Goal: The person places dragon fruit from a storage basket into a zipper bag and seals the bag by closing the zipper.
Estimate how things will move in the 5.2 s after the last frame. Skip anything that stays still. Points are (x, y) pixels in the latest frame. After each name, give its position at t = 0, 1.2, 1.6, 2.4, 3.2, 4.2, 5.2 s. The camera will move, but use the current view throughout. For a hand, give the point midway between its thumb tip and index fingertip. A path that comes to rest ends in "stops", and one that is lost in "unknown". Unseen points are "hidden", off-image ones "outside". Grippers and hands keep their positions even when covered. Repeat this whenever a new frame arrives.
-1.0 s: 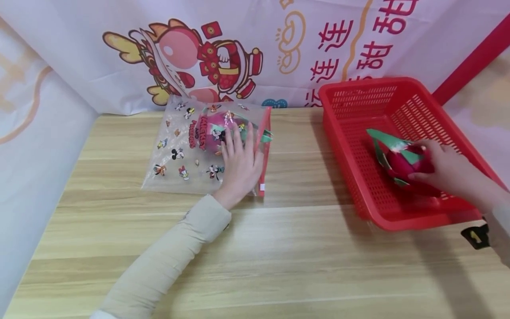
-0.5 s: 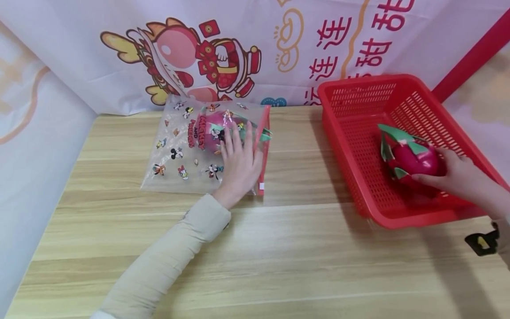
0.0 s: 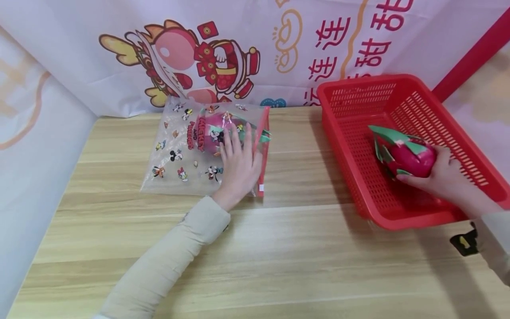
pink dragon fruit with green leaves: (409, 158) (412, 134) (399, 118) (323, 140) (302, 168) (278, 150) (263, 154)
right hand: (414, 160) (416, 127) (411, 111) (337, 127) (310, 158) (285, 144) (263, 151)

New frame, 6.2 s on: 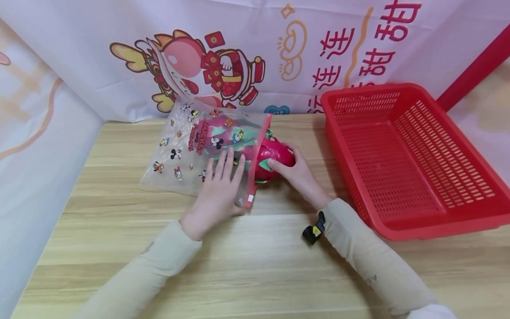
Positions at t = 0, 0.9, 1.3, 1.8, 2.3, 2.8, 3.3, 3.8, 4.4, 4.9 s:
pink dragon fruit with green leaves: (266, 159) (268, 160) (267, 160) (267, 156) (266, 150) (262, 154) (263, 153) (256, 154) (253, 155) (249, 158)
left hand: (242, 184) (248, 172) (246, 167) (242, 159) (235, 154) (252, 160) (246, 164) (253, 166) (255, 158) (251, 160)

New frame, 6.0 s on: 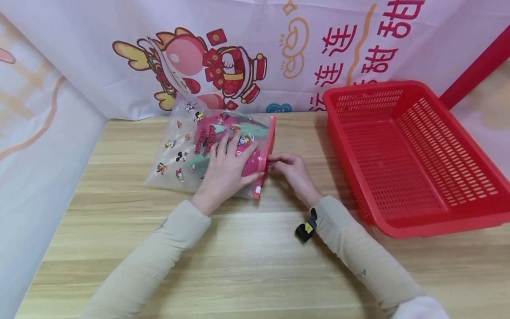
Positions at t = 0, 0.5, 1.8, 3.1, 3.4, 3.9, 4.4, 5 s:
clear cartoon-print zipper bag: (214, 150) (212, 147) (212, 145) (214, 143) (215, 145) (228, 130) (227, 133) (258, 140)
pink dragon fruit with green leaves: (242, 159) (228, 162) (222, 163) (218, 160) (220, 158) (206, 146) (203, 148) (232, 152)
pink dragon fruit with green leaves: (219, 129) (219, 129) (219, 129) (217, 128) (219, 129) (235, 127) (255, 149) (282, 161)
left hand: (255, 158) (255, 157) (259, 188) (236, 175) (228, 173) (179, 121) (149, 95) (176, 88)
right hand: (265, 159) (265, 158) (268, 125) (266, 131) (268, 127) (276, 102) (287, 77) (330, 81)

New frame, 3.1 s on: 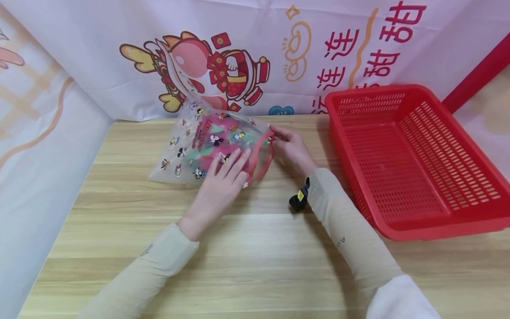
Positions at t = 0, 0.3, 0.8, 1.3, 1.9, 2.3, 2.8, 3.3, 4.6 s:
clear cartoon-print zipper bag: (217, 144) (218, 146) (231, 131) (230, 134) (261, 142) (274, 144) (275, 147) (276, 152) (271, 158)
pink dragon fruit with green leaves: (221, 160) (223, 159) (209, 147) (207, 148) (234, 153) (245, 155) (247, 154) (249, 157) (250, 166)
pink dragon fruit with green leaves: (221, 129) (222, 130) (238, 128) (258, 149) (284, 161) (292, 168) (294, 168) stops
left hand: (238, 175) (230, 173) (183, 123) (155, 97) (182, 90) (207, 88) (221, 95) (230, 100) (220, 80)
right hand: (268, 133) (270, 129) (279, 105) (290, 80) (331, 85) (343, 95) (338, 95) (309, 105) (256, 109)

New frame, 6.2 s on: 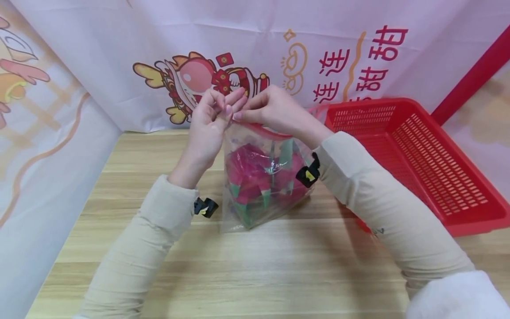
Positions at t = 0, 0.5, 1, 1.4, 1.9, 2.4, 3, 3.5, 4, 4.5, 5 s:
clear cartoon-print zipper bag: (268, 172) (269, 169) (270, 170) (270, 164) (270, 157) (273, 162) (271, 165) (270, 166) (268, 166) stops
pink dragon fruit with green leaves: (249, 175) (249, 174) (251, 175) (250, 172) (247, 166) (246, 167) (244, 169) (242, 172) stops
pink dragon fruit with green leaves: (289, 176) (291, 176) (292, 177) (292, 177) (289, 180) (286, 183) (286, 184) (284, 185) (283, 185) stops
left hand: (225, 106) (220, 102) (236, 110) (227, 99) (218, 80) (252, 98) (261, 117) (253, 114) (249, 113) (247, 113) (242, 114)
right hand: (231, 117) (248, 122) (248, 123) (260, 115) (271, 112) (268, 115) (265, 118) (273, 117) (276, 114) (282, 118) (288, 116)

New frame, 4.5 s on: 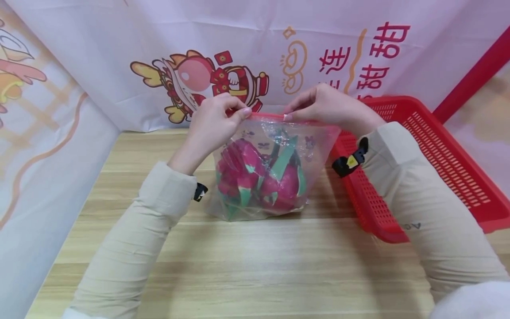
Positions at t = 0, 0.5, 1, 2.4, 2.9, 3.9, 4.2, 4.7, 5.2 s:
clear cartoon-print zipper bag: (267, 166) (265, 166) (262, 168) (261, 168) (259, 168) (257, 168) (256, 165) stops
pink dragon fruit with green leaves: (281, 185) (279, 185) (277, 186) (276, 185) (275, 183) (272, 182) stops
left hand: (246, 112) (240, 113) (236, 114) (233, 118) (229, 121) (226, 129) (221, 128) (214, 144) (229, 152)
right hand: (281, 117) (288, 116) (279, 120) (302, 114) (305, 114) (295, 117) (294, 123) (292, 136) (283, 155)

